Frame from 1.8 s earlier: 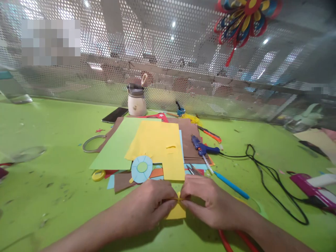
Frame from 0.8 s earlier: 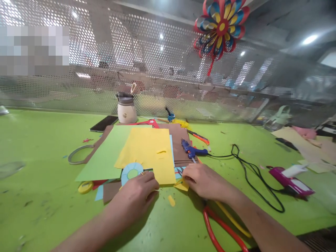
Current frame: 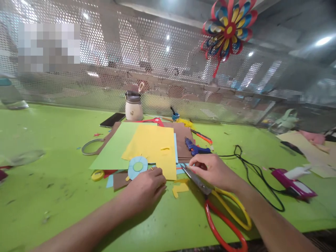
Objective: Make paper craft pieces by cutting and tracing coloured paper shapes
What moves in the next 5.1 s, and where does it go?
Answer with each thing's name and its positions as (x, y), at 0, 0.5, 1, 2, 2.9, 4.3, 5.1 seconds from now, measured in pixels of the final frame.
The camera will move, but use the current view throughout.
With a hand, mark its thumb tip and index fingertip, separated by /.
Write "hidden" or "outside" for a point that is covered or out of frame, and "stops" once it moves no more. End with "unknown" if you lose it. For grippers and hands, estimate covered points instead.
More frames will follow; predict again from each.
large scissors with red and yellow handles: (205, 190) (205, 190) (205, 190) (205, 190) (229, 200) (218, 197) (212, 199)
left hand: (166, 184)/(162, 192) (165, 193)/(162, 197) (165, 190)/(163, 194) (170, 176)/(175, 166) (189, 162)/(190, 156) (189, 157)/(189, 151) (121, 151)/(120, 153)
right hand: (192, 167)/(191, 171) (217, 197)/(211, 191) (225, 200)/(210, 190) (238, 208)/(224, 200) (244, 210)/(228, 200) (232, 200)/(218, 193) (234, 211)/(216, 192)

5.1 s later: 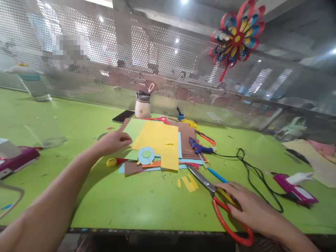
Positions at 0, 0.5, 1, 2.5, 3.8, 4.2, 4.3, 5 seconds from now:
large scissors with red and yellow handles: (212, 188) (215, 191) (215, 192) (201, 149) (193, 167) (198, 163) (198, 162) (201, 161)
blue paper disc with green centre: (146, 155) (146, 155) (146, 155) (146, 155) (149, 155) (155, 155) stops
left hand: (132, 142)/(131, 144) (125, 143)/(125, 146) (128, 132)/(129, 132) (119, 139)/(116, 135) (145, 155)/(144, 156) (158, 162)/(154, 163) (158, 161)/(155, 162) (156, 165)/(156, 167)
right hand: (233, 205)/(216, 187) (237, 212)/(215, 187) (228, 207)/(216, 188) (202, 157)/(201, 162) (191, 175)/(187, 168) (197, 172)/(192, 164) (198, 171)/(193, 163) (201, 170)/(196, 160)

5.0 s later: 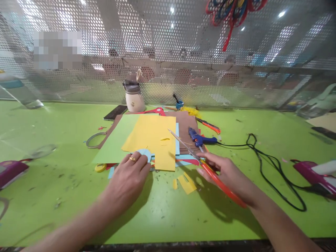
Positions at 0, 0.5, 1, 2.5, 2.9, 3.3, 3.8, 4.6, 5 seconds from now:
large scissors with red and yellow handles: (198, 160) (194, 153) (175, 147) (175, 164) (174, 168) (173, 163) (173, 156) stops
blue paper disc with green centre: (144, 156) (146, 171) hidden (147, 185) stops
left hand: (146, 169)/(147, 171) (145, 173)/(152, 169) (156, 186)/(167, 179) (160, 163)/(155, 166) (164, 168)/(162, 172) (160, 166)/(164, 172) (165, 165)/(162, 172) (162, 164)/(161, 170) (165, 166)/(160, 172)
right hand: (198, 171)/(193, 159) (189, 169)/(189, 157) (162, 170)/(170, 153) (170, 173)/(169, 152) (167, 177)/(163, 162) (166, 179)/(163, 160) (161, 177)/(169, 154) stops

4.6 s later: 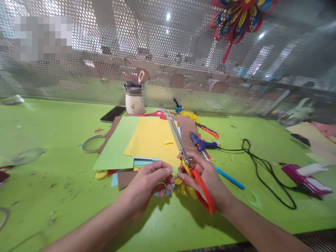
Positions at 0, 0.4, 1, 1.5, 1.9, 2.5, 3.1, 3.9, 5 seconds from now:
small green paper piece: (175, 172) (173, 171) (175, 171) (176, 174) (176, 178) (175, 176) (174, 174) (175, 168) (175, 168)
right hand: (175, 181)/(179, 158) (175, 181)/(177, 159) (175, 182)/(177, 159) (175, 182)/(179, 160) (174, 187)/(177, 163) (177, 178)/(178, 159) (178, 178)/(179, 159) (178, 175)/(183, 155) (176, 178)/(183, 157)

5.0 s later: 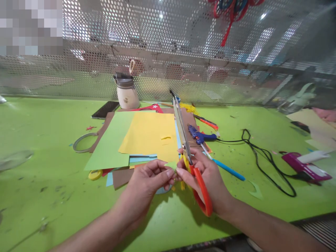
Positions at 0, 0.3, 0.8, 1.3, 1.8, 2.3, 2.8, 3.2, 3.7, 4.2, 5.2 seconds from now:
large scissors with red and yellow handles: (188, 156) (188, 155) (186, 157) (188, 155) (188, 157) (186, 156) (187, 156) (187, 156) (187, 156) (179, 164) (183, 161)
small green paper piece: (172, 165) (172, 165) (171, 168) (172, 165) (171, 165) (172, 169) (171, 166) (171, 166) (171, 165) (169, 176) (172, 173)
left hand: (176, 170)/(172, 174) (176, 170)/(173, 174) (167, 164)/(170, 167) (175, 170)/(171, 176) (175, 170)/(172, 174) (172, 166)/(169, 172) (175, 169)/(172, 173) (175, 169)/(172, 175) (175, 169)/(171, 175) (173, 167)/(172, 177) (178, 175)/(173, 181)
right hand: (173, 176)/(179, 153) (174, 174)/(179, 152) (172, 175)/(176, 155) (174, 173)/(180, 152) (172, 174)/(179, 153) (173, 175)/(177, 155) (173, 175)/(179, 153) (173, 175)/(178, 154) (173, 175)/(179, 155) (170, 188)/(173, 162) (172, 185)/(175, 160)

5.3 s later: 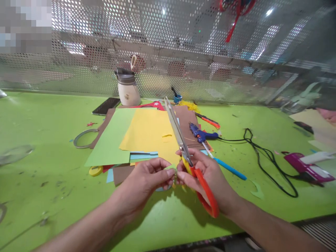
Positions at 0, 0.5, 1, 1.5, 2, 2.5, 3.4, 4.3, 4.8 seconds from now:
large scissors with red and yellow handles: (186, 157) (189, 153) (190, 152) (183, 154) (175, 169) (184, 167) (199, 147) (203, 148) (205, 148)
small green paper piece: (171, 169) (171, 164) (171, 163) (161, 154) (156, 152) (163, 153) (180, 174) (181, 169) (183, 169)
left hand: (178, 170)/(175, 176) (176, 167)/(174, 172) (175, 166)/(173, 170) (165, 156)/(160, 160) (161, 153)/(157, 158) (169, 156)/(164, 162) (190, 176)/(184, 181) (188, 175)/(180, 175) (190, 175)/(180, 180)
right hand: (174, 180)/(178, 155) (173, 174)/(180, 153) (173, 171)/(181, 150) (174, 167)/(175, 157) (175, 191)/(166, 177) (182, 181)/(172, 171) (187, 167)/(185, 151) (185, 167)/(187, 150) (188, 167)/(190, 148)

